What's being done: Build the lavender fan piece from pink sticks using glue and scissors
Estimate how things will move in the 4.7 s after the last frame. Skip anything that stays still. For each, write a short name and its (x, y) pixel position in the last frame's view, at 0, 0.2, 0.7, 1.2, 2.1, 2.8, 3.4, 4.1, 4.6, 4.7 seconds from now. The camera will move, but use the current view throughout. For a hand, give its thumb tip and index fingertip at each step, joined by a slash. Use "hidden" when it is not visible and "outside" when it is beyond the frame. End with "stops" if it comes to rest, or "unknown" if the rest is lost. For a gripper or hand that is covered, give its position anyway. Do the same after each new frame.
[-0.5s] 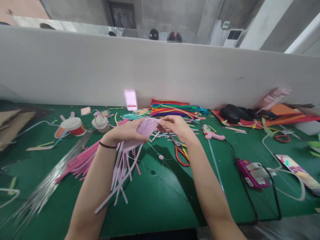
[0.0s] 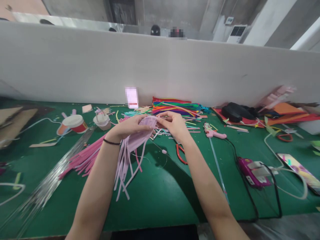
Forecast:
lavender pipe-cleaner fan piece on wire: (142, 132) (142, 132) (142, 132) (143, 134) (142, 135) (142, 133) (143, 126) (134, 115) stops
right hand: (156, 119)/(157, 117) (155, 118)/(156, 116) (159, 112)/(156, 115) (159, 111)/(159, 125) (156, 117)/(158, 124) (157, 117)/(157, 120) (162, 111)/(163, 105) (155, 125)/(157, 127) (160, 115)/(159, 116) (158, 116)/(158, 116)

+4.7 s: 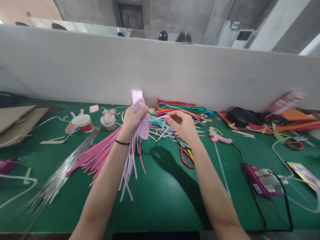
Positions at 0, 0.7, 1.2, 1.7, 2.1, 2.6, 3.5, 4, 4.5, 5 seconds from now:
lavender pipe-cleaner fan piece on wire: (142, 119) (135, 116) (137, 114) (146, 109) (142, 107) (135, 106) (164, 130) (142, 137) (126, 131) (140, 130)
left hand: (148, 108)/(148, 110) (134, 103)/(134, 107) (134, 97)/(135, 102) (158, 108)/(155, 105) (153, 106)/(150, 104) (145, 103)/(141, 101) (158, 131)/(166, 118) (160, 126)/(159, 119) (144, 123)/(141, 119) (155, 114)/(154, 115)
right hand: (165, 118)/(165, 118) (166, 124)/(165, 126) (162, 119)/(159, 117) (169, 113)/(167, 116) (164, 115)/(162, 118) (160, 116)/(158, 118) (175, 112)/(174, 111) (162, 120)/(158, 118) (167, 119)/(163, 114) (160, 120)/(160, 113)

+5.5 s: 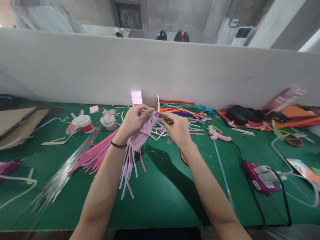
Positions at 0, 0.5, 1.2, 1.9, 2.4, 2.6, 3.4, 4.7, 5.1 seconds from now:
lavender pipe-cleaner fan piece on wire: (142, 131) (145, 132) (147, 128) (147, 128) (146, 129) (145, 133) (145, 131) (151, 130) (151, 130)
left hand: (155, 109)/(154, 115) (159, 112)/(156, 121) (155, 120)/(156, 119) (156, 117)/(158, 117) (154, 114)/(152, 117) (155, 115)/(153, 116) (156, 115)/(155, 117) (160, 123)/(161, 120) (160, 122)/(161, 119)
right hand: (159, 119)/(156, 114) (159, 120)/(158, 116) (160, 118)/(159, 118) (160, 118)/(159, 119) (162, 116)/(160, 117) (160, 118)/(160, 119) (158, 120)/(157, 127) (162, 119)/(162, 121) (161, 119)/(161, 121)

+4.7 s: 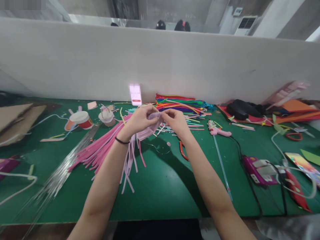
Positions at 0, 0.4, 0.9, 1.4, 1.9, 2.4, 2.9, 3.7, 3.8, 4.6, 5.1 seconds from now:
lavender pipe-cleaner fan piece on wire: (150, 126) (149, 126) (149, 128) (150, 123) (151, 115) (148, 118) (144, 124) (138, 134) (138, 135) (137, 140) (139, 137)
left hand: (159, 118)/(160, 116) (160, 117)/(160, 114) (160, 119)/(161, 115) (157, 113)/(157, 115) (154, 107)/(154, 108) (154, 106)/(154, 110) unknown
right hand: (161, 115)/(161, 117) (160, 114)/(160, 116) (159, 116)/(159, 119) (162, 111)/(162, 113) (168, 104)/(167, 104) (165, 109)/(164, 110) (168, 113)/(164, 110) (158, 128)/(155, 126) (159, 129)/(156, 128) (159, 136)/(159, 136) (159, 127)/(161, 130)

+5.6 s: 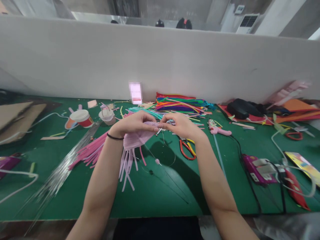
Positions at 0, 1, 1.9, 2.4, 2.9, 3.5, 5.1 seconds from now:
lavender pipe-cleaner fan piece on wire: (139, 136) (141, 139) (152, 132) (155, 122) (148, 118) (147, 117) (166, 133)
left hand: (160, 131)/(156, 133) (162, 131)/(159, 133) (165, 125)/(165, 123) (166, 118)/(166, 116) (158, 110)/(157, 110) (155, 118)/(155, 118) unknown
right hand: (159, 126)/(161, 129) (161, 126)/(162, 127) (167, 118)/(165, 119) (170, 114)/(169, 114) (215, 98)/(212, 79) (176, 121)/(166, 110) (168, 108)/(167, 109)

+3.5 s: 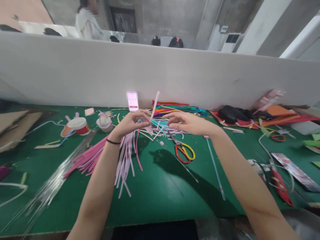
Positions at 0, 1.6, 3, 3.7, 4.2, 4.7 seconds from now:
lavender pipe-cleaner fan piece on wire: (144, 123) (162, 138) (162, 128) (163, 131) (162, 130) (160, 129)
right hand: (170, 126)/(161, 117) (162, 115)/(162, 116) (165, 114)/(165, 117) (165, 113)/(166, 117) (166, 113)/(165, 118) (163, 117)/(162, 118)

